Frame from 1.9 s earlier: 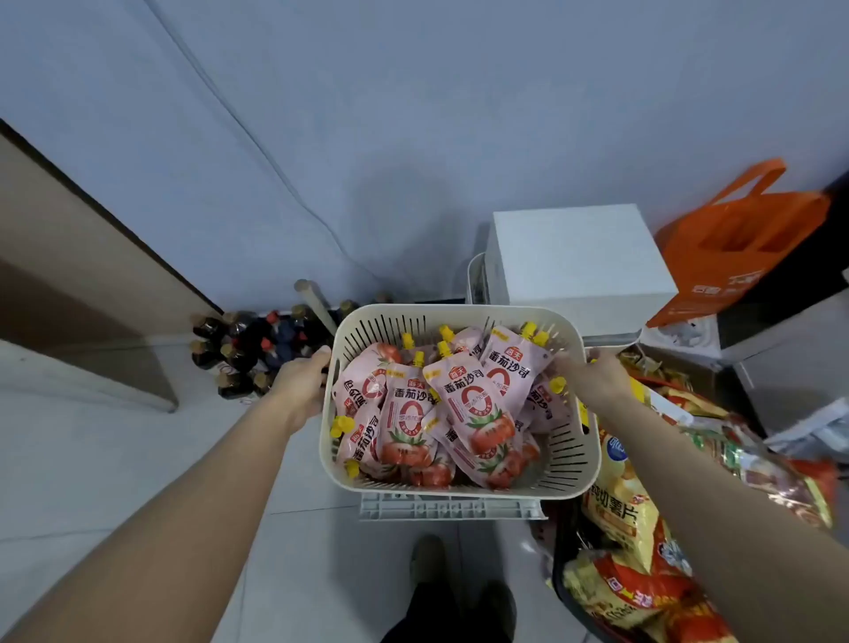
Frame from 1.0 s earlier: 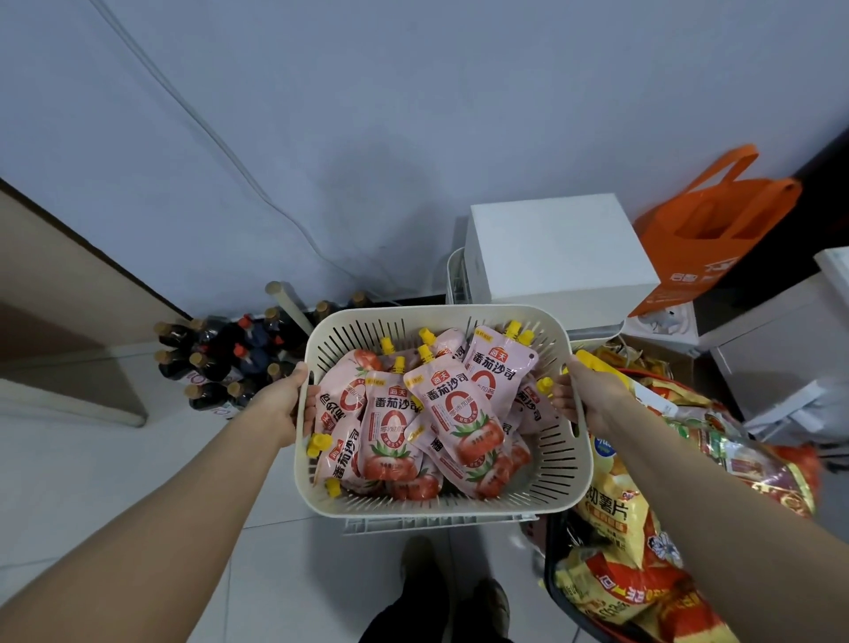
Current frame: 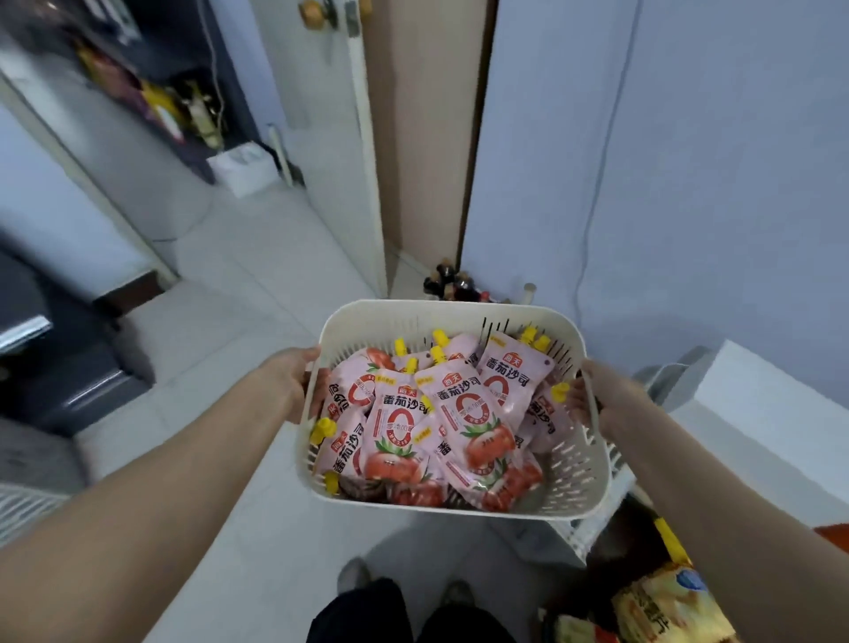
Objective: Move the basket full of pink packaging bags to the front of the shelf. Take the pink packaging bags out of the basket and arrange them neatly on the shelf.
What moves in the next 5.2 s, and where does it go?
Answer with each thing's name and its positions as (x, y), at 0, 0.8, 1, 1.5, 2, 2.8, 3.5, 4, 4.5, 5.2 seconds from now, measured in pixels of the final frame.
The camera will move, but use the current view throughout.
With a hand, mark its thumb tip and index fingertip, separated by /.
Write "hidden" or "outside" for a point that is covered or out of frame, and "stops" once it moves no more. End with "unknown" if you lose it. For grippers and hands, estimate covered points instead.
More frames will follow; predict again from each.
cream plastic basket: (454, 408) (93, 471) (4, 494) outside outside outside outside outside outside outside
pink ketchup pouch: (468, 411) (468, 411) (468, 411) (468, 411) (468, 411) (468, 411) (468, 411) (468, 411) outside outside
pink ketchup pouch: (511, 374) (511, 374) (511, 374) (511, 374) (511, 374) (511, 374) (511, 374) (511, 374) outside outside
left hand: (327, 351)/(331, 373) outside outside outside outside outside outside outside outside outside
right hand: (579, 365)/(578, 381) (86, 333)/(80, 339) outside outside outside outside outside outside outside outside

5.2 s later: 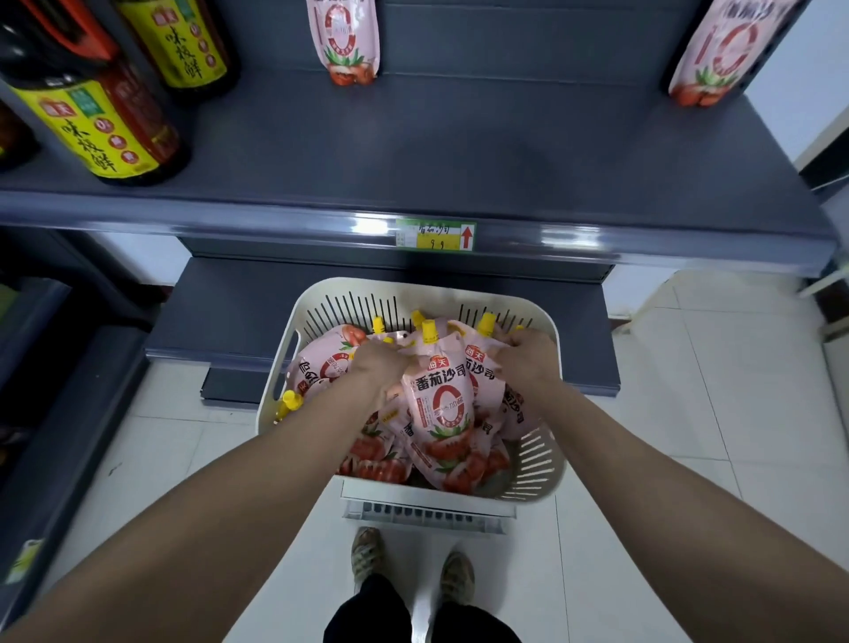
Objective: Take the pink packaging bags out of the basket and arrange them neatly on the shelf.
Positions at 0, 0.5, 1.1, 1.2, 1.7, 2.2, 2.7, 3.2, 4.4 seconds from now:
pink ketchup pouch: (439, 395) (429, 271) (517, 72) (517, 70) (519, 66) (523, 72) (525, 56) (532, 49) (555, 8)
pink ketchup pouch: (483, 367) (510, 255) (678, 43) (682, 29) (620, 49) (606, 68) (604, 67) (617, 54) (647, 22)
pink ketchup pouch: (375, 437) (375, 437) (375, 437) (375, 437) hidden hidden hidden hidden (366, 408)
pink ketchup pouch: (458, 467) (458, 467) (458, 467) hidden hidden hidden hidden hidden (442, 436)
left hand: (427, 362)/(406, 356) (428, 230)/(421, 229) outside outside outside outside outside outside (360, 391)/(353, 369)
right hand: (490, 348)/(495, 363) (560, 200)/(556, 213) outside outside outside outside outside outside (459, 386)/(463, 387)

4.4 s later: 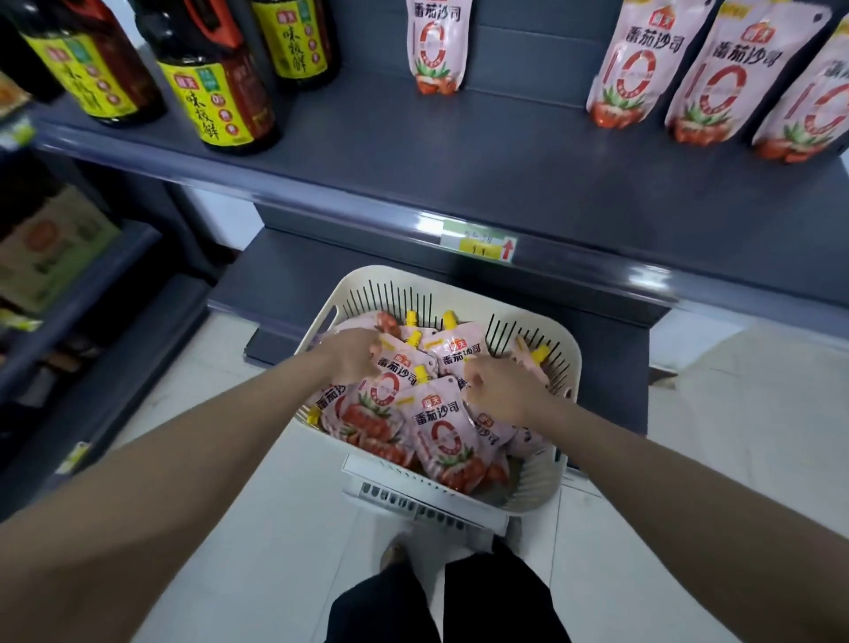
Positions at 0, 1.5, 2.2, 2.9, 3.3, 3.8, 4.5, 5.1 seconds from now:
pink ketchup pouch: (381, 388) (422, 223) (533, 42) (532, 54) (537, 47) stops
pink ketchup pouch: (444, 431) (527, 212) (662, 86) (629, 119) (627, 117) (700, 110) (811, 149) (803, 149)
left hand: (379, 371)/(377, 351) (408, 201)/(415, 177) (530, 1)/outside (524, 28)/(528, 10) (518, 52)/(514, 33) (630, 14)/outside (770, 75)/(794, 58) (790, 69)/(817, 51)
right hand: (471, 388)/(475, 390) (549, 188)/(540, 166) (709, 35)/(711, 6) (664, 68)/(663, 46) (662, 64)/(662, 41) (745, 58)/(758, 28) outside outside

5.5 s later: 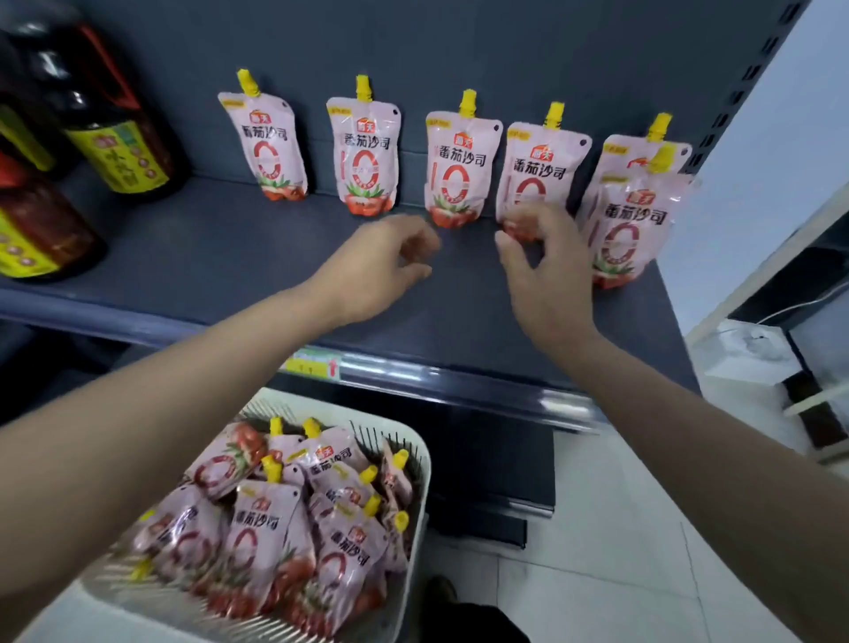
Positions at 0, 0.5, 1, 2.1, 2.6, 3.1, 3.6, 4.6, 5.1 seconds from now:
pink ketchup pouch: (255, 544) (255, 544) (254, 543) (193, 468) (379, 290) (500, 245) (508, 229) (515, 222) (519, 219)
pink ketchup pouch: (338, 570) (338, 570) (330, 574) (283, 472) (490, 290) (649, 254) (640, 251) (637, 270) (630, 279)
left hand: (427, 269)/(435, 249) (232, 502)/(238, 478) (262, 529)/(244, 515) (176, 449)/(167, 456) (351, 260)/(360, 248) (504, 210)/(505, 199) (516, 198)/(516, 189) (518, 212)/(511, 194) (507, 223)/(492, 201)
right hand: (504, 236)/(504, 219) (306, 499)/(320, 508) (304, 522)/(298, 522) (289, 451)/(284, 445) (513, 271)/(508, 263) (681, 235)/(672, 228) (663, 233)/(665, 219) (663, 254)/(661, 242) (724, 237)/(745, 222)

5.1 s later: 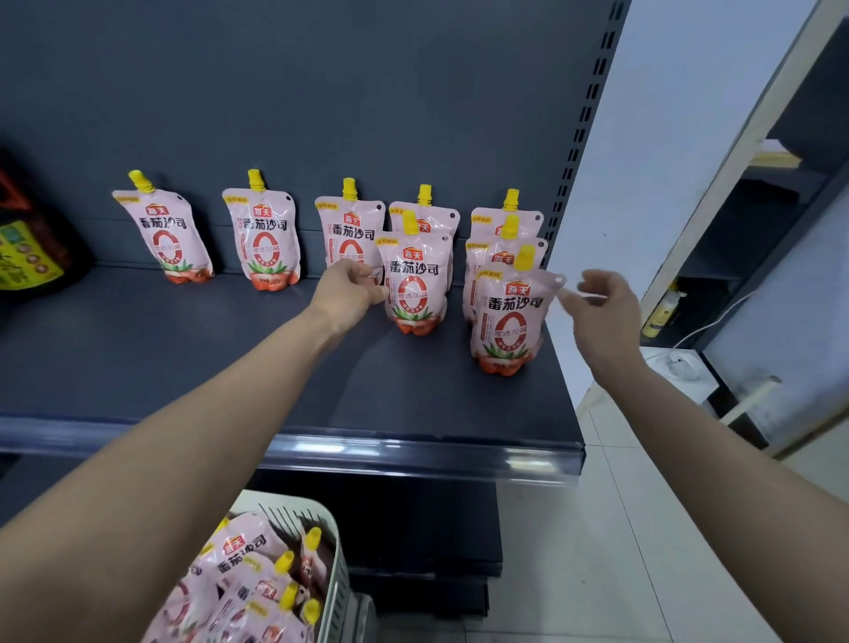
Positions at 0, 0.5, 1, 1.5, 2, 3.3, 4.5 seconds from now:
pink ketchup pouch: (415, 282) (430, 265) stops
pink ketchup pouch: outside outside outside outside outside (275, 358) (414, 316)
pink ketchup pouch: (128, 568) (128, 568) (128, 568) (95, 581) (117, 575) (414, 305) (525, 340)
left hand: (386, 290)/(373, 272) (227, 407)/(220, 375) outside/(21, 641) outside/(5, 620) outside/(43, 639) (222, 330)/(234, 317) (403, 288)/(403, 263)
right hand: (564, 288)/(581, 274) (271, 396)/(266, 375) (217, 601)/(223, 604) (92, 583)/(76, 537) (99, 578)/(110, 573) (415, 298)/(402, 285) (538, 328)/(533, 302)

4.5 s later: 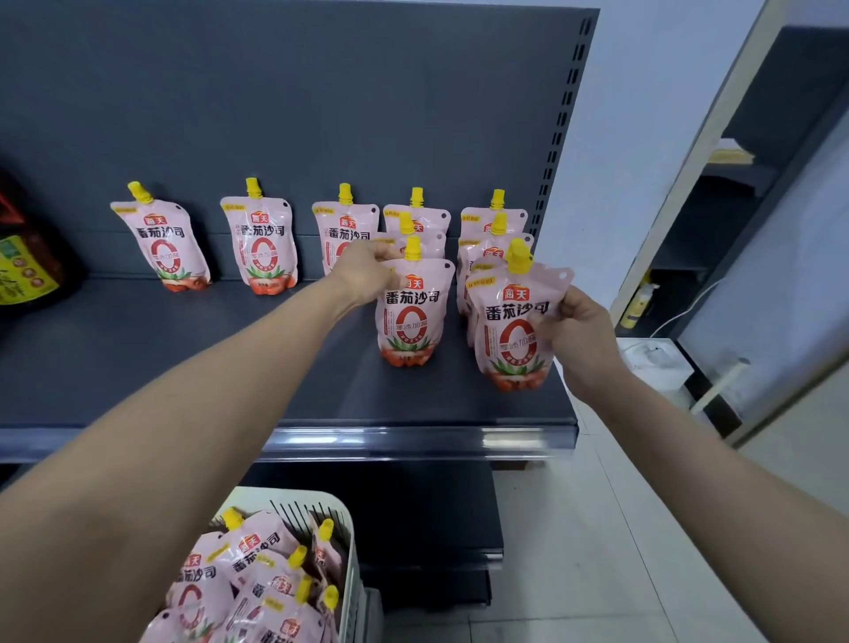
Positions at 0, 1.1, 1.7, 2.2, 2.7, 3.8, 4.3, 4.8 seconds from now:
pink ketchup pouch: (413, 312) (416, 295) stops
pink ketchup pouch: (517, 327) (545, 343) stops
pink ketchup pouch: (265, 583) (265, 583) (265, 583) (265, 583) (247, 614) (239, 461) (276, 357) (300, 339)
pink ketchup pouch: (279, 623) (279, 623) (279, 623) outside outside (350, 332) (403, 359) (405, 361)
left hand: (404, 284)/(401, 261) (413, 283)/(417, 263) (206, 499)/(208, 480) (208, 621)/(217, 599) (218, 608)/(237, 604) (177, 458)/(206, 447) (224, 345)/(244, 326) (257, 322)/(274, 307)
right hand: (530, 314)/(526, 290) (577, 337)/(594, 315) (281, 542)/(286, 553) (272, 637)/(276, 612) (272, 642)/(288, 642) (398, 318)/(397, 317) (429, 335)/(418, 313) (424, 314)/(433, 291)

